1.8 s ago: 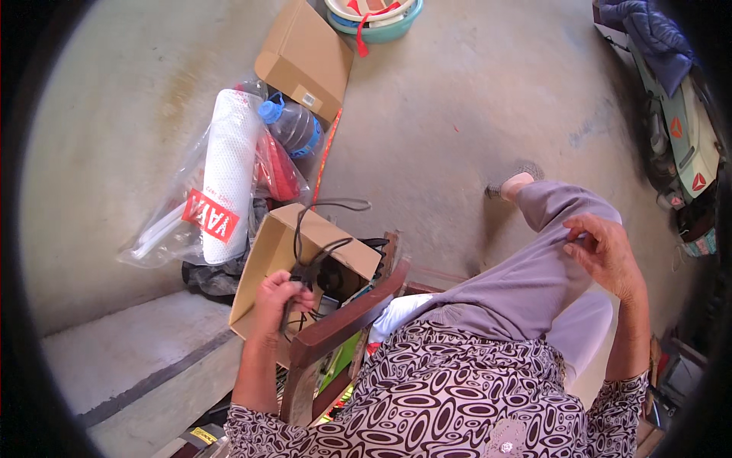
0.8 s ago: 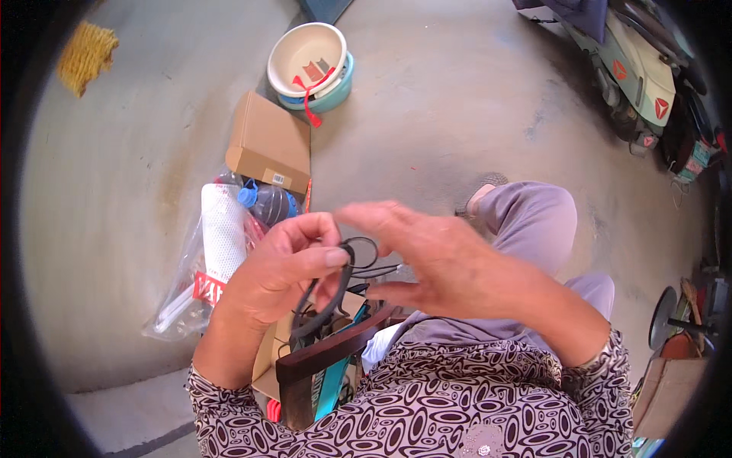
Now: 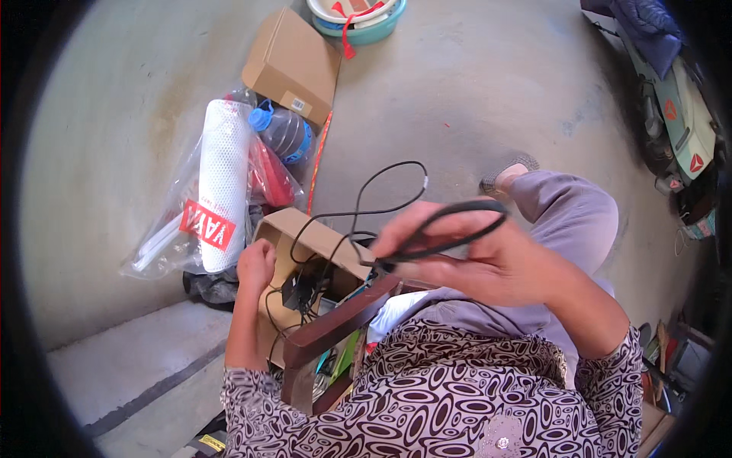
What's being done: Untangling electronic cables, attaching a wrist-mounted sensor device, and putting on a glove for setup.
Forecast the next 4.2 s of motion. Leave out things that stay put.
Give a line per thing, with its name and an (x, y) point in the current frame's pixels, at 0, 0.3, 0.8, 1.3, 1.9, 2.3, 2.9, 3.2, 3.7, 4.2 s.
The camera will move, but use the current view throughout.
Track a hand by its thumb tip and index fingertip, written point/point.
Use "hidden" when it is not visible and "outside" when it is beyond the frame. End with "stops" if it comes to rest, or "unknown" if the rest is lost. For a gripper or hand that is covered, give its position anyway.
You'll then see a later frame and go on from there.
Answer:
black wrist sensor with strap: (315, 276) (320, 272) (250, 271) (109, 206) hidden (653, 424) (639, 415) (624, 405) (623, 415) (628, 415)
black cable: (377, 246) (421, 260) (385, 211) (331, 129) (565, 382) (585, 388) (586, 364) (554, 342) (596, 328) (592, 310)
left hand: (278, 258)/(275, 254) (306, 269)/(309, 264) (236, 241)/(244, 244) (104, 213)/(105, 195) (559, 361)/(588, 367) (558, 402)/(567, 407) (612, 373)/(602, 369) (586, 352)/(582, 346) (584, 345)/(598, 341) (577, 332)/(597, 338)
right hand: (407, 265)/(395, 247) (455, 279)/(442, 262) (433, 289)/(418, 275) (273, 351)/(246, 297) (639, 345)/(616, 292) (615, 378)/(616, 349) (610, 393)/(624, 370) (592, 404)/(594, 380) (567, 398)/(574, 388) (554, 391)/(554, 381)

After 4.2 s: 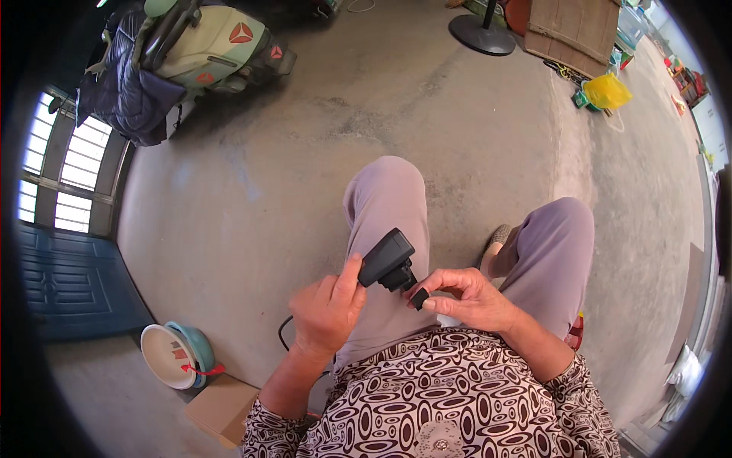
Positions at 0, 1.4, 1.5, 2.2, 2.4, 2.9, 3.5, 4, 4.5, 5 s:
black wrist sensor with strap: (387, 259) (349, 258) (349, 258) (350, 261) (350, 260) (353, 261) (344, 254) (363, 242) stops
black cable: (281, 331) (325, 367) (325, 368) (324, 375) (326, 375) (327, 373) hidden hidden hidden hidden
left hand: (353, 282)/(352, 256) (343, 272)/(346, 275) (344, 272)/(346, 275) (353, 279)/(353, 274) (361, 279)/(358, 275) (366, 280)/(364, 275) (369, 279)/(358, 265) (364, 263)/(347, 247) (363, 264)/(354, 255) (362, 263)/(355, 256)
right hand: (427, 305)/(417, 301) (390, 288)/(388, 272) (389, 288)/(387, 272) (391, 283)/(394, 269) (393, 280)/(396, 268) (401, 271)/(397, 261) (393, 266)/(395, 257) (405, 268)/(409, 259) (395, 263)/(396, 253) (389, 257)/(394, 252)

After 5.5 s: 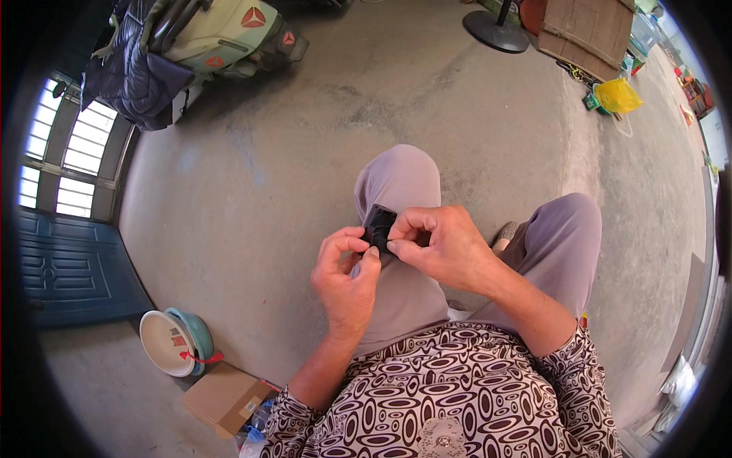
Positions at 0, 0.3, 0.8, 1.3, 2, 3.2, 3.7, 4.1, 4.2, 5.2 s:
left hand: (371, 250)/(364, 246) (370, 249)/(364, 247) (373, 244)/(363, 242) (374, 243)/(365, 242) (369, 245)/(362, 241) (381, 250)/(369, 245) (383, 250)/(373, 247) (382, 252)/(372, 248) (383, 252)/(374, 249) (387, 261)/(378, 259)
right hand: (398, 248)/(402, 245) (399, 243)/(404, 239) (393, 241)/(395, 228) (392, 238)/(394, 222) (386, 240)/(390, 226) (395, 241)/(392, 228) (397, 240)/(395, 227) (397, 241)/(398, 229) (397, 241)/(399, 229) (410, 208)/(411, 190)

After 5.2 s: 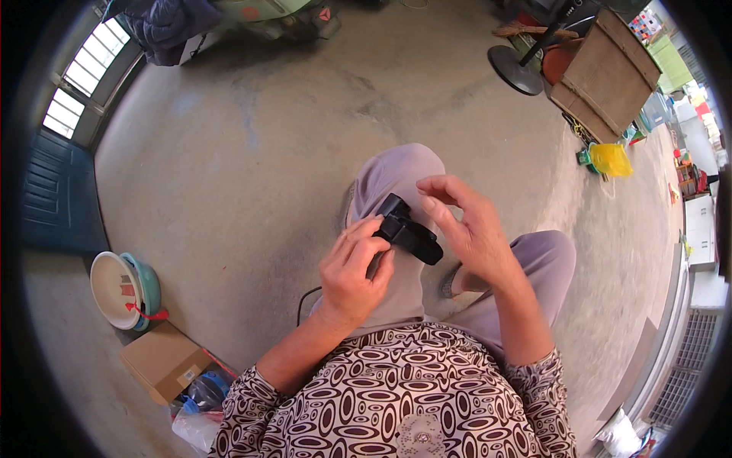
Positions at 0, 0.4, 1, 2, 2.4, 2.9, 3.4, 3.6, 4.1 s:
black wrist sensor with strap: (396, 223) (384, 227) (386, 239) (385, 253) (383, 247) (378, 243) (377, 233) (388, 238) (381, 235)
black cable: (302, 301) (305, 306) (287, 292) (291, 311) (293, 308) (301, 309) (303, 299) (304, 298) (315, 300)
left hand: (384, 248)/(380, 243) (376, 271)/(377, 264) (383, 282)/(401, 271) (407, 299)/(431, 301) (409, 287)/(429, 280) (414, 276)/(429, 259) (411, 266)/(426, 250) (424, 285)/(440, 265) (428, 270)/(439, 240)
right hand: (425, 202)/(428, 187) (389, 205)/(395, 194) (401, 232)/(398, 212) (403, 246)/(400, 225) (432, 264)/(435, 243) (411, 302)/(412, 296) (406, 310)/(408, 320) (404, 314)/(407, 321) (408, 305)/(402, 306)

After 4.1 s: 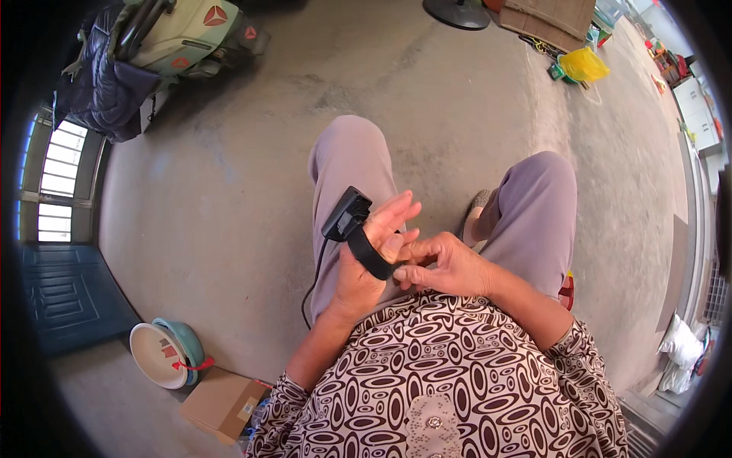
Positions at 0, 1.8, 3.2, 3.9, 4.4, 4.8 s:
black wrist sensor with strap: (348, 215) (349, 215) (352, 240) (341, 242) (356, 238) (358, 240)
black cable: (305, 298) (308, 290) (297, 299) (320, 272) (302, 298) (297, 300)
left hand: (402, 234)/(407, 200) (418, 244)/(392, 147) (473, 204)/(465, 153) (436, 124)/(453, 129) (444, 144)/(454, 150) (476, 209)/(473, 214)
right hand: (400, 275)/(397, 278) (406, 285)/(396, 275) (383, 325)/(394, 316) (407, 290)/(387, 291) (423, 299)/(413, 287) (394, 251)/(388, 235)

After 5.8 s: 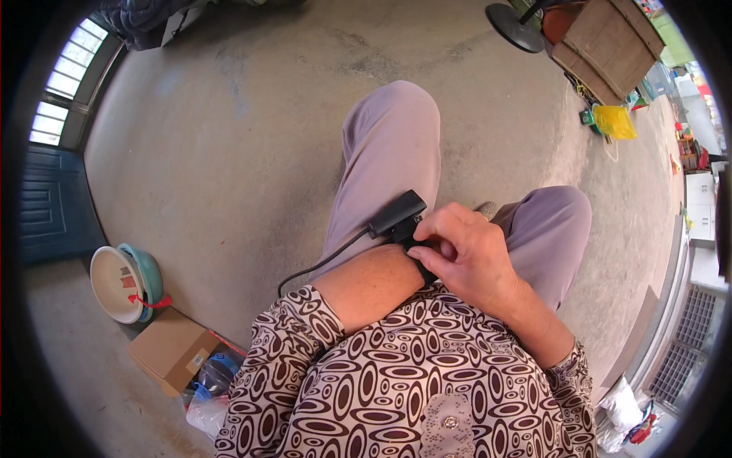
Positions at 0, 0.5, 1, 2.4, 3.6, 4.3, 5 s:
black wrist sensor with strap: (397, 216) (395, 220) (394, 221) (397, 232) (358, 203) (396, 278) (427, 297)
black cable: (307, 271) (312, 272) (311, 277) (326, 281) hidden (300, 290) (309, 298)
left hand: (487, 198)/(498, 214) (478, 190)/(498, 207) (461, 186)/(487, 196) (519, 246)/(521, 234) (458, 102)/(466, 111) (524, 254)/(524, 249) (511, 249)/(511, 243)
right hand: (420, 250)/(429, 237) (433, 264)/(425, 255) (436, 245)/(432, 235) (445, 270)/(442, 262) (441, 245)/(437, 233) (423, 296)/(404, 250) (437, 300)/(407, 259)

